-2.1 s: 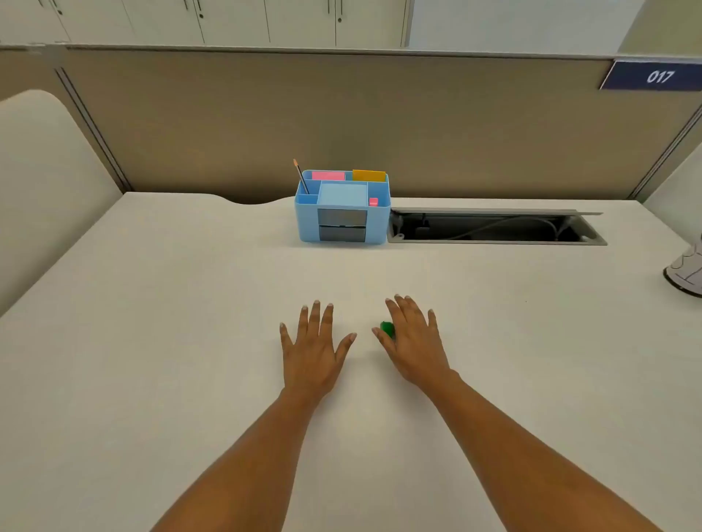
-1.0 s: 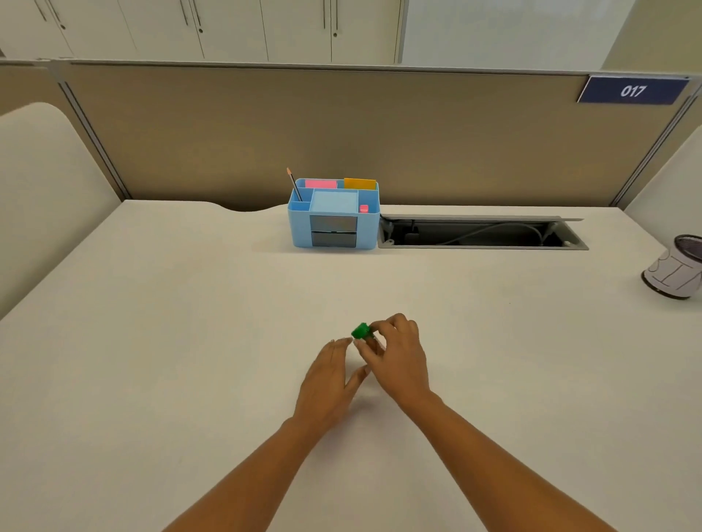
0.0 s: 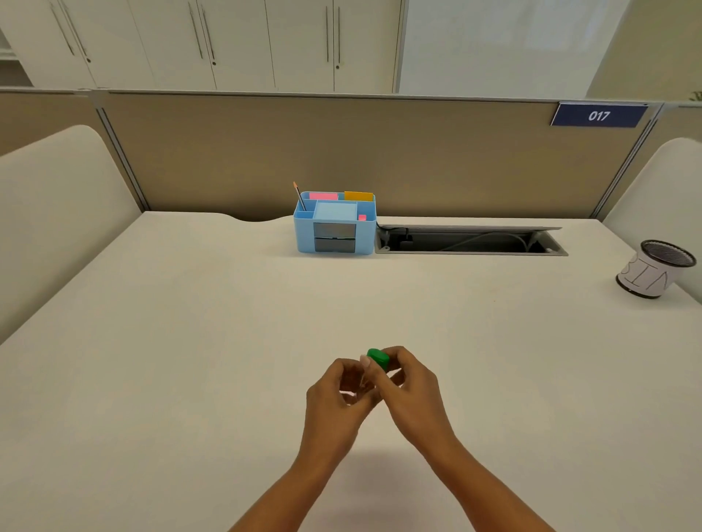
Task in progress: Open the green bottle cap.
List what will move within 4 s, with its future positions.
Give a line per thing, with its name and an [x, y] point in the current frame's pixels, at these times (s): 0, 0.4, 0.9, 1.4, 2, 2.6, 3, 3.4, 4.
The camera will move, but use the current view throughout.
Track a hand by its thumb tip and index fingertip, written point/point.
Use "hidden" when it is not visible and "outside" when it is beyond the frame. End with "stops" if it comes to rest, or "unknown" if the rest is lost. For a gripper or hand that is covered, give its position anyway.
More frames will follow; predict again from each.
small clear bottle: [366, 376] [366, 381] hidden hidden [368, 353] [366, 343] [358, 345] [351, 345] [338, 351]
green bottle cap: [377, 358] [387, 355] [371, 366] [376, 363] [379, 325] [370, 320] [371, 323] [364, 332] [348, 349]
left hand: [384, 382]/[375, 369] [383, 377]/[391, 365] [370, 384]/[375, 402] [373, 378]/[379, 391] [390, 347]/[381, 335] [387, 342]/[368, 327] [371, 344]/[380, 335] [369, 354]/[364, 334] [351, 351]/[337, 352]
right hand: [362, 357]/[366, 361] [365, 351]/[400, 373] [346, 357]/[391, 381] [353, 355]/[390, 377] [389, 318]/[355, 327] [382, 318]/[344, 324] [368, 322]/[357, 325] [357, 338]/[358, 331] [335, 369]/[341, 343]

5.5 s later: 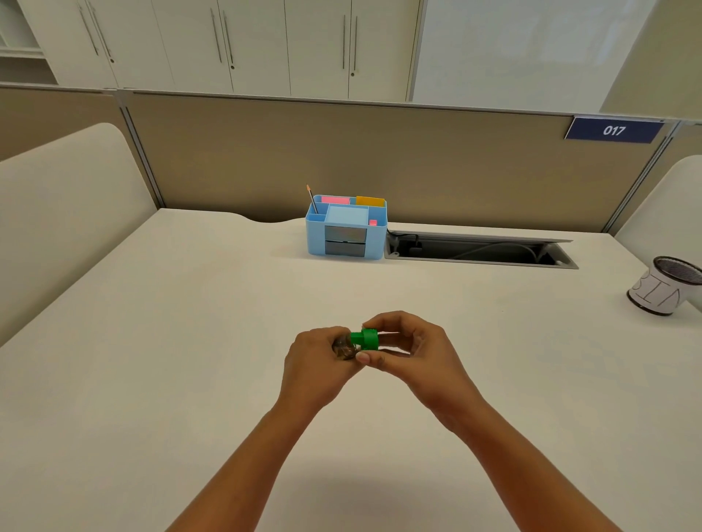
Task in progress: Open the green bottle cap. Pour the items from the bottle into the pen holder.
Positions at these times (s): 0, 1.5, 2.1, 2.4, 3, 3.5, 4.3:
small clear bottle: [343, 348] [335, 356] [349, 347] [354, 348] [391, 335] [451, 352] [649, 314]
green bottle cap: [367, 339] [371, 327] [382, 346] [383, 349] [375, 361] [421, 363] hidden
small orange-brown pieces: [343, 350] hidden hidden hidden [387, 347] [444, 362] [639, 321]
left hand: [365, 350]/[355, 361] [379, 336]/[382, 324] [391, 356]/[383, 347] [388, 361]/[383, 352] [386, 371]/[375, 354] [427, 375]/[428, 362] [587, 333]/[599, 326]
right hand: [356, 356]/[363, 327] [373, 336]/[373, 323] [345, 355]/[350, 329] [344, 358]/[349, 341] [393, 324]/[401, 310] [449, 340]/[461, 330] [650, 305]/[651, 297]

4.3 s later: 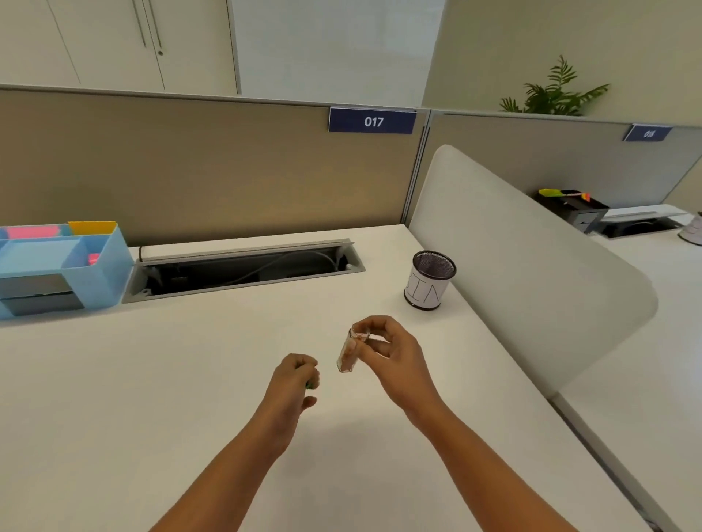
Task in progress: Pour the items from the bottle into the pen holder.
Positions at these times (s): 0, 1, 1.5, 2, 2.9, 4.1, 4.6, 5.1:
small clear bottle: [351, 350] [429, 259] [426, 249] [431, 247] [430, 245] [433, 246] [429, 251] [423, 242]
small orange-brown pieces: [348, 358] [433, 276] stops
left hand: [313, 375]/[321, 366] [421, 253]/[417, 250] [422, 251]/[424, 223] [440, 237]/[428, 239] [422, 237]/[427, 245] [435, 239]/[429, 230] [430, 243]/[425, 237] [413, 234]/[409, 238]
right hand: [350, 339]/[354, 327] [439, 253]/[442, 245] [433, 262]/[432, 250] [429, 261]/[433, 252] [433, 249]/[433, 244] [451, 254]/[442, 227] [453, 253]/[444, 232] [454, 265]/[435, 245]

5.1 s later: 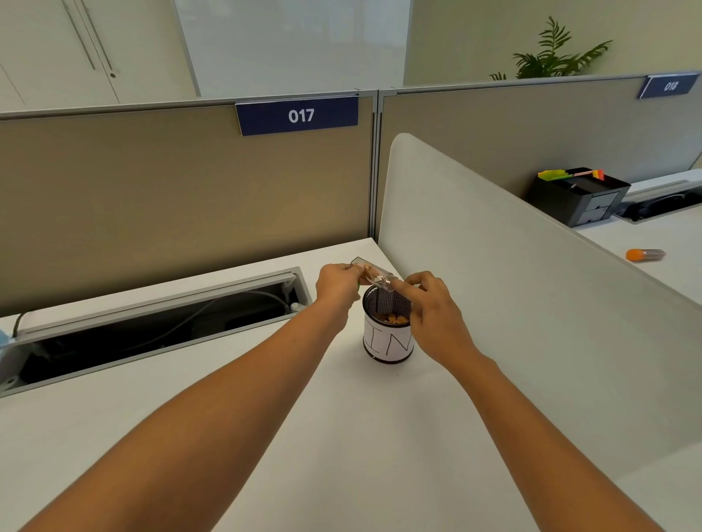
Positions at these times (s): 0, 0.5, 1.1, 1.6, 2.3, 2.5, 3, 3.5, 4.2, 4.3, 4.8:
small clear bottle: [373, 274] [383, 279] [376, 275] [379, 282] [383, 287] [386, 287] [382, 283] [379, 276] [372, 269] stops
left hand: [357, 265]/[357, 268] [372, 267]/[376, 275] [360, 266]/[364, 269] [370, 271]/[367, 258] [385, 280]/[382, 263] [388, 280]/[384, 264] [369, 266]/[368, 271] [370, 265]/[365, 273] [359, 250]/[360, 265] [364, 249]/[365, 265] [368, 247]/[366, 261]
right hand: [418, 304]/[389, 276] [412, 303]/[392, 281] [424, 302]/[388, 283] [422, 297]/[403, 292] [402, 296]/[388, 251] [397, 295]/[389, 255] [383, 300]/[388, 279] [378, 294]/[383, 271] [419, 296]/[384, 272] stops

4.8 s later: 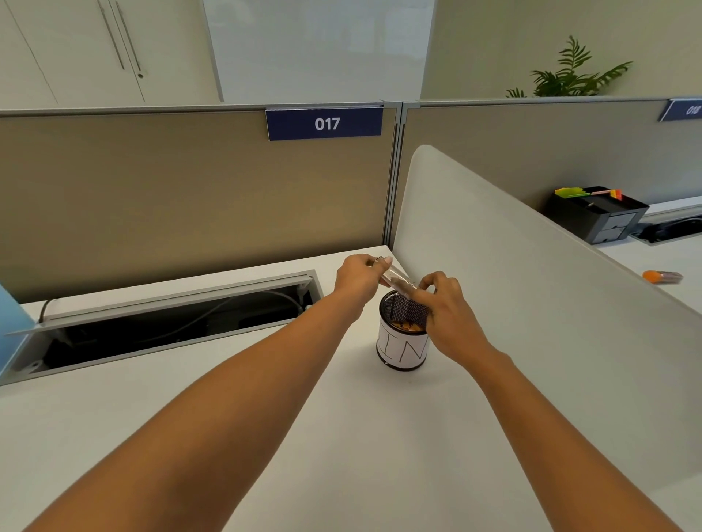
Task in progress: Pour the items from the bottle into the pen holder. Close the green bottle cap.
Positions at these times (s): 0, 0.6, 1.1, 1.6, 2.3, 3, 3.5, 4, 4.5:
small clear bottle: [395, 277] [391, 283] [331, 321] outside outside outside hidden hidden hidden
green bottle cap: hidden hidden [304, 349] outside outside hidden hidden hidden hidden
left hand: [388, 254]/[385, 267] [390, 263]/[383, 262] [311, 309]/[320, 317] outside outside outside unknown
right hand: [434, 305]/[401, 281] [409, 299]/[422, 295] [325, 325]/[328, 309] outside outside unknown

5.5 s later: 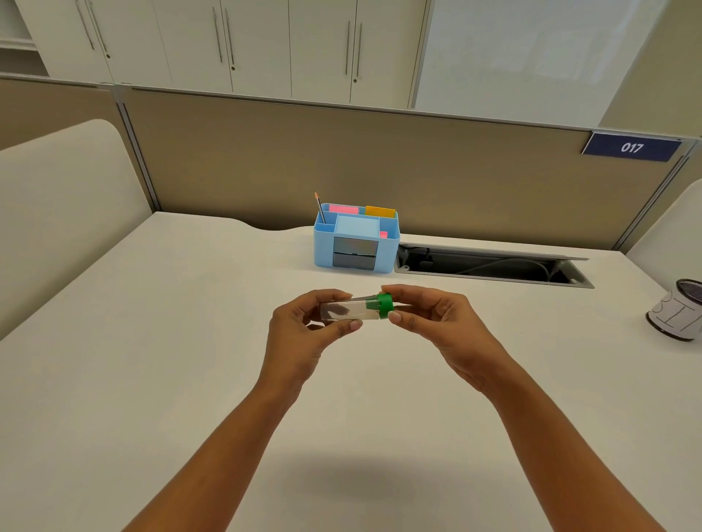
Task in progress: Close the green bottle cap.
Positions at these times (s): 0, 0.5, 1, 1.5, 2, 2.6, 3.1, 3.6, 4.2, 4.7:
small clear bottle: [351, 309] [352, 309] [362, 321] [361, 321] [362, 322] [364, 316] [368, 321] [364, 323] [361, 319] [361, 308]
green bottle cap: [384, 305] [384, 301] [389, 298] [388, 295] [386, 296] [380, 293] [379, 295] [374, 297] [366, 290] [362, 282]
left hand: [362, 321]/[353, 294] [363, 317]/[352, 292] [381, 321]/[366, 310] [379, 323]/[366, 307] [380, 325]/[364, 311] [360, 302]/[370, 316] [365, 309]/[383, 327] [358, 313]/[383, 327] [357, 309]/[372, 321] [346, 303]/[361, 315]
right hand: [388, 314]/[384, 288] [385, 309]/[383, 281] [370, 304]/[385, 283] [371, 300]/[392, 283] [371, 301]/[388, 282] [346, 338]/[378, 271] [350, 341]/[375, 277] [347, 346]/[369, 280] [369, 302]/[355, 304] [358, 292]/[360, 291]

